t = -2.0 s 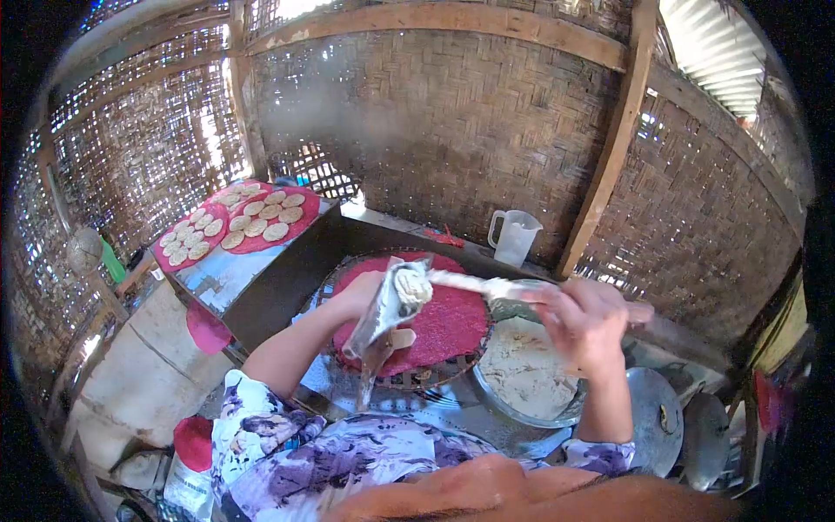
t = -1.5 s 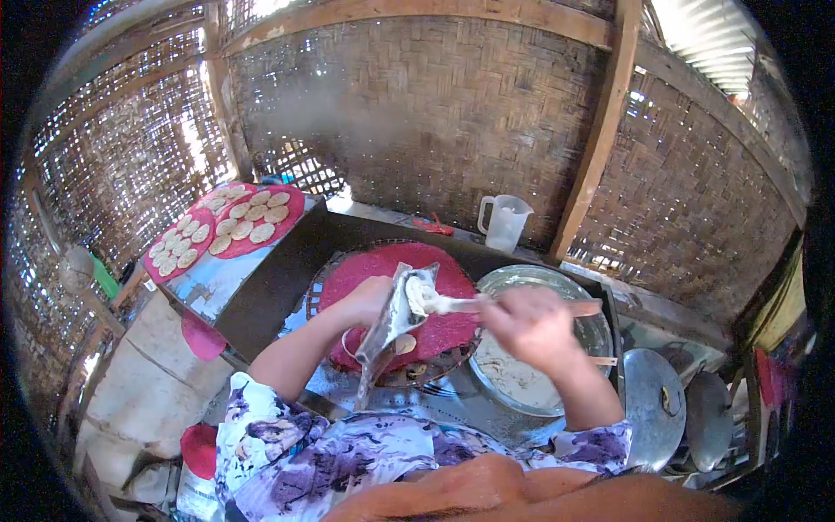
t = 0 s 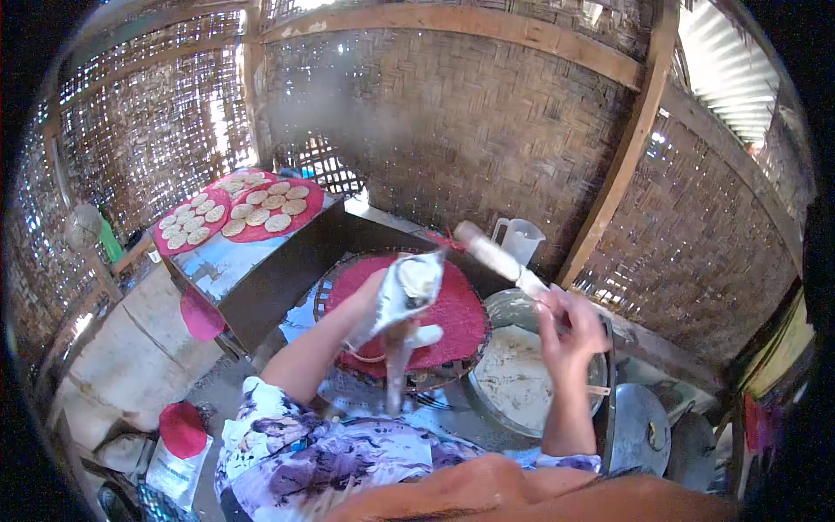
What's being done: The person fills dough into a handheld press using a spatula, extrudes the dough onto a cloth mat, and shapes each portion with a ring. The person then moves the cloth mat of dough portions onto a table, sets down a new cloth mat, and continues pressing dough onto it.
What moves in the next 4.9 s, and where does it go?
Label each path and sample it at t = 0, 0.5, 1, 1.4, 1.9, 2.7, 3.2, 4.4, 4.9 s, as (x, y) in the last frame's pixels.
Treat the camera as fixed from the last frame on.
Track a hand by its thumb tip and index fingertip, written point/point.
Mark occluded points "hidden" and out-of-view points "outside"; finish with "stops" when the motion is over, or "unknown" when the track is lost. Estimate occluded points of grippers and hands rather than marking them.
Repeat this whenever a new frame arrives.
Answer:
dough press barrel with metal handles: (410, 287) (454, 292) (462, 290) (454, 290) (396, 253) (394, 322) (388, 323) (350, 322) (353, 320)
wooden press plunger with white piston: (404, 342) (460, 331) (466, 329) (460, 334) (457, 314) (472, 345) (452, 336) (348, 308) (350, 299)
dough-coated wooden spatula: (524, 278) (510, 302) (511, 303) (522, 314) (530, 353) (540, 411) stops
left hand: (418, 277)/(432, 280) (462, 288)/(466, 276) (457, 281)/(466, 280) (466, 298)/(473, 281) (428, 276)/(438, 248) (408, 353)/(423, 310) (392, 343)/(402, 316) (350, 337)/(352, 319) (359, 336)/(369, 316)
right hand: (540, 305)/(550, 296) (515, 317)/(524, 313) (515, 315)/(524, 311) (533, 326)/(537, 322) (515, 356)/(502, 337) (501, 334)/(455, 332) (445, 339)/(485, 298) (341, 346)/(346, 279) (339, 341)/(354, 280)

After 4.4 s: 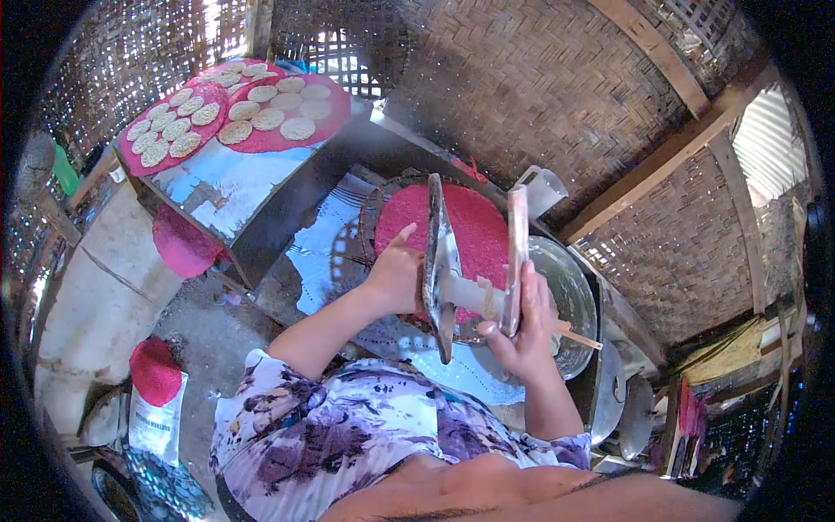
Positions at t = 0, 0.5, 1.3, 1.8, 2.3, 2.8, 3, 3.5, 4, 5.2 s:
dough press barrel with metal handles: (438, 277) (436, 272) (458, 274) (445, 275) (438, 260) (449, 262) (442, 268) (443, 269) (447, 229) (344, 244)
wooden press plunger with white piston: (509, 290) (474, 265) (504, 253) (481, 259) (468, 244) (476, 254) (469, 261) (465, 262) (479, 225) (328, 231)
left hand: (438, 294)/(439, 273) (447, 292)/(454, 269) (452, 198)/(486, 159) (410, 172)/(436, 185) (398, 150)/(421, 167) (416, 171)/(429, 193) (407, 175)/(420, 198) (407, 171)/(421, 198) (433, 211)/(461, 200) (361, 241)/(354, 230)
right hand: (479, 324)/(524, 263) (450, 309)/(490, 247) (542, 282)/(478, 315) (518, 287)/(485, 311) (497, 275)/(477, 297) (505, 286)/(494, 301) (496, 296)/(484, 310) (492, 304)/(485, 310) (501, 263)/(483, 262) (456, 289)/(461, 291)

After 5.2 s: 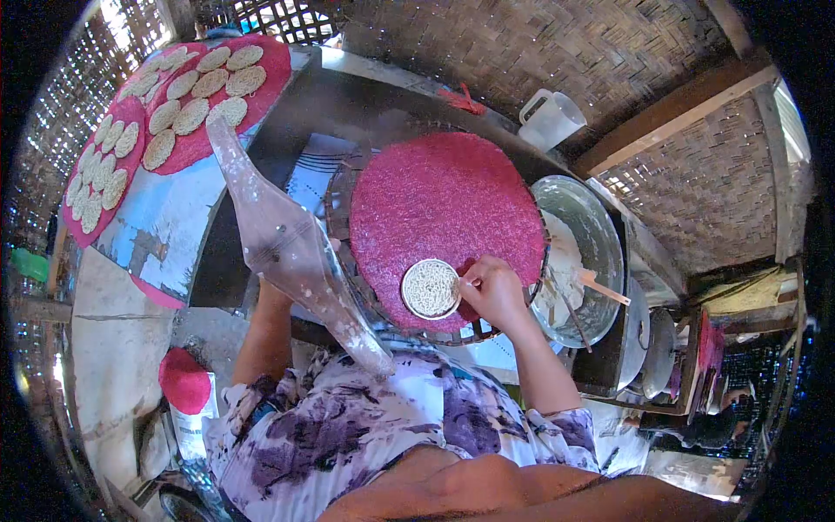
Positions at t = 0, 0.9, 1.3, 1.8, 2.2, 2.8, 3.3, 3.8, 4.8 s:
dough press barrel with metal handles: (311, 261) (308, 268) (372, 221) (410, 235) (397, 232) (413, 227) (391, 244) (417, 202) (519, 321)
wooden press plunger with white piston: (287, 251) (286, 255) (412, 206) (442, 209) (419, 208) (428, 202) (406, 221) (437, 185) (609, 391)
white shaping ring: (431, 288) (399, 241) stops
left hand: (331, 250)/(319, 239) (324, 261)/(315, 239) (379, 244)/(378, 194) (304, 113)/(365, 98) (283, 122)/(340, 108) (302, 121)/(345, 122) (274, 126)/(316, 141) (292, 93)/(370, 79) (479, 325)/(488, 309)
right hand: (463, 284)/(469, 283) (431, 232)/(440, 230) (445, 255)/(402, 283) (485, 225)/(462, 262) (462, 227)/(458, 272) (469, 228)/(479, 254) (448, 245)/(457, 269) (478, 225)/(471, 233) (588, 382)/(640, 354)

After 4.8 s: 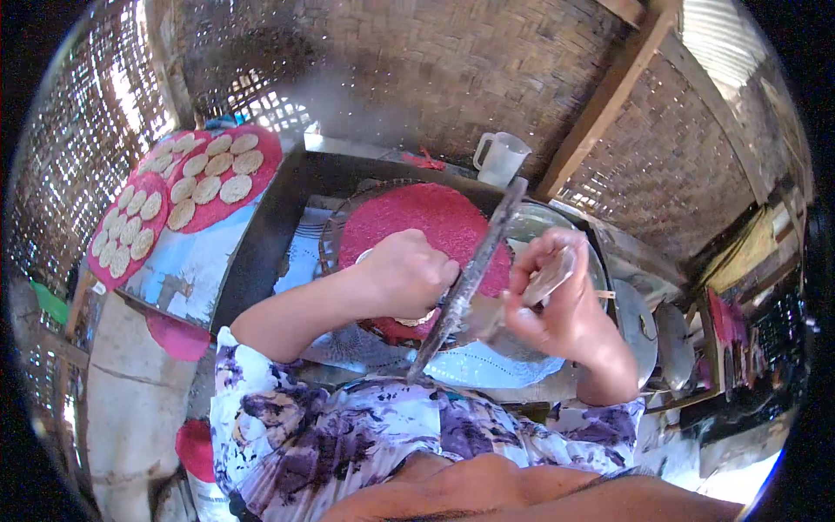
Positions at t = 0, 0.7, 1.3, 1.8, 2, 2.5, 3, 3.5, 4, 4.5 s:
dough press barrel with metal handles: (465, 287) (472, 291) (359, 320) (330, 311) (319, 321) (300, 332) (447, 325) (420, 304) (419, 297) (426, 260)
wooden press plunger with white piston: (532, 295) (550, 257) (452, 301) (415, 313) (405, 314) (404, 344) (414, 389) (402, 384) (395, 376) (418, 339)
dough-coated wooden spatula: (561, 322) (561, 322) (567, 302) (555, 292) (546, 292) (580, 271) (546, 292) (568, 305) (576, 292) (584, 270)
left hand: (434, 298)/(436, 281) (505, 290)/(496, 267) (374, 296)/(373, 280) (347, 314)/(343, 296) (338, 320)/(332, 299) (353, 311)/(327, 289) (459, 330)/(450, 296) (432, 310)/(420, 283) (424, 306)/(407, 283) (437, 272)/(429, 253)
right hand: (516, 298)/(535, 249) (597, 299)/(607, 277) (568, 299)/(565, 296) (533, 282)/(531, 281) (520, 283)/(519, 282) (581, 282)/(573, 284) (563, 292)/(549, 275) (538, 311)/(529, 300) (547, 298)/(540, 287) (589, 268)/(592, 253)

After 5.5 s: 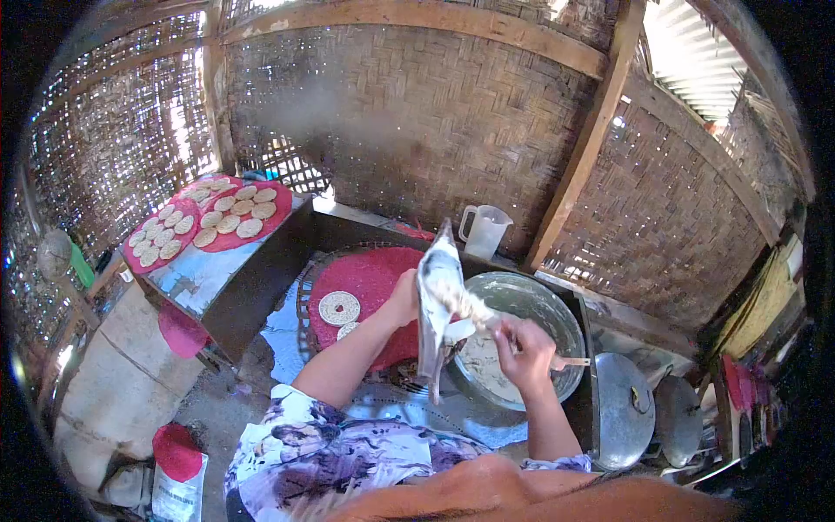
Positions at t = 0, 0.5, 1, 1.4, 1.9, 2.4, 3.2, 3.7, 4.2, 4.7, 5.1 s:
dough press barrel with metal handles: (437, 287) (425, 279) (360, 263) (352, 318) (335, 309) (347, 274) (329, 282) (324, 281) (309, 274) (269, 306) (274, 303)
wooden press plunger with white piston: (446, 339) (434, 341) (432, 345) (432, 322) (331, 288) (352, 255) (350, 265) (346, 266) (308, 263) (246, 301) (252, 300)
dough-coated wooden spatula: (498, 325) (499, 338) (512, 396) hidden hidden hidden hidden hidden hidden hidden hidden
white shaping ring: (339, 308) (339, 308) (339, 308) (339, 308) (339, 308) (339, 308) (339, 308) (339, 308) (339, 308) (338, 307) (344, 274)
left hand: (443, 293)/(451, 281) (430, 279)/(440, 273) (384, 305)/(392, 282) (358, 356)/(379, 305) (337, 343)/(349, 307) (351, 299)/(358, 274) (293, 217)/(303, 225) (288, 217)/(310, 221) (308, 265)/(311, 253) (259, 282)/(275, 279) (257, 279)/(278, 277)
right hand: (499, 332)/(504, 323) (504, 347)/(508, 340) (484, 351)/(427, 354) (459, 323)/(449, 283) (321, 353)/(321, 290) (347, 302)/(365, 289) (377, 280)/(377, 312) (369, 280)/(373, 312) (347, 278)/(352, 278) (358, 299)/(366, 301) (364, 269)/(373, 272)

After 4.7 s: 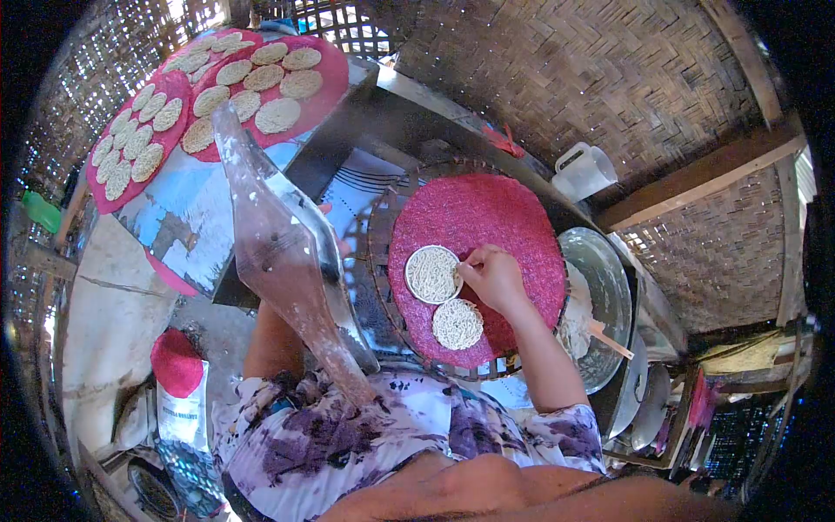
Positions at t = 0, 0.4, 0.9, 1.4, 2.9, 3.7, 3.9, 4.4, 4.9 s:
dough press barrel with metal handles: (321, 261) (328, 256) (340, 256) (399, 214) (450, 197) (451, 211) (458, 211) (452, 182) (318, 251)
wooden press plunger with white piston: (280, 254) (291, 251) (305, 248) (454, 210) (470, 175) (472, 196) (479, 200) (476, 169) (296, 241)
white shaping ring: (433, 274) (443, 218) (438, 221) hidden (437, 223) stops
left hand: (305, 226)/(326, 210) (297, 215)/(333, 211) (302, 222)/(330, 211) (413, 227)/(407, 193) (377, 74)/(403, 99) (372, 89)/(397, 120) (379, 95)/(402, 128) (459, 207)/(463, 172) (309, 226)/(312, 216)
right hand: (463, 266)/(471, 265) (473, 217)/(480, 219) (465, 220)/(472, 220) (485, 247)/(429, 266) (504, 196)/(493, 228) (498, 219)/(495, 242) (504, 224)/(504, 244) (515, 209)/(497, 203) (465, 218)/(472, 221)

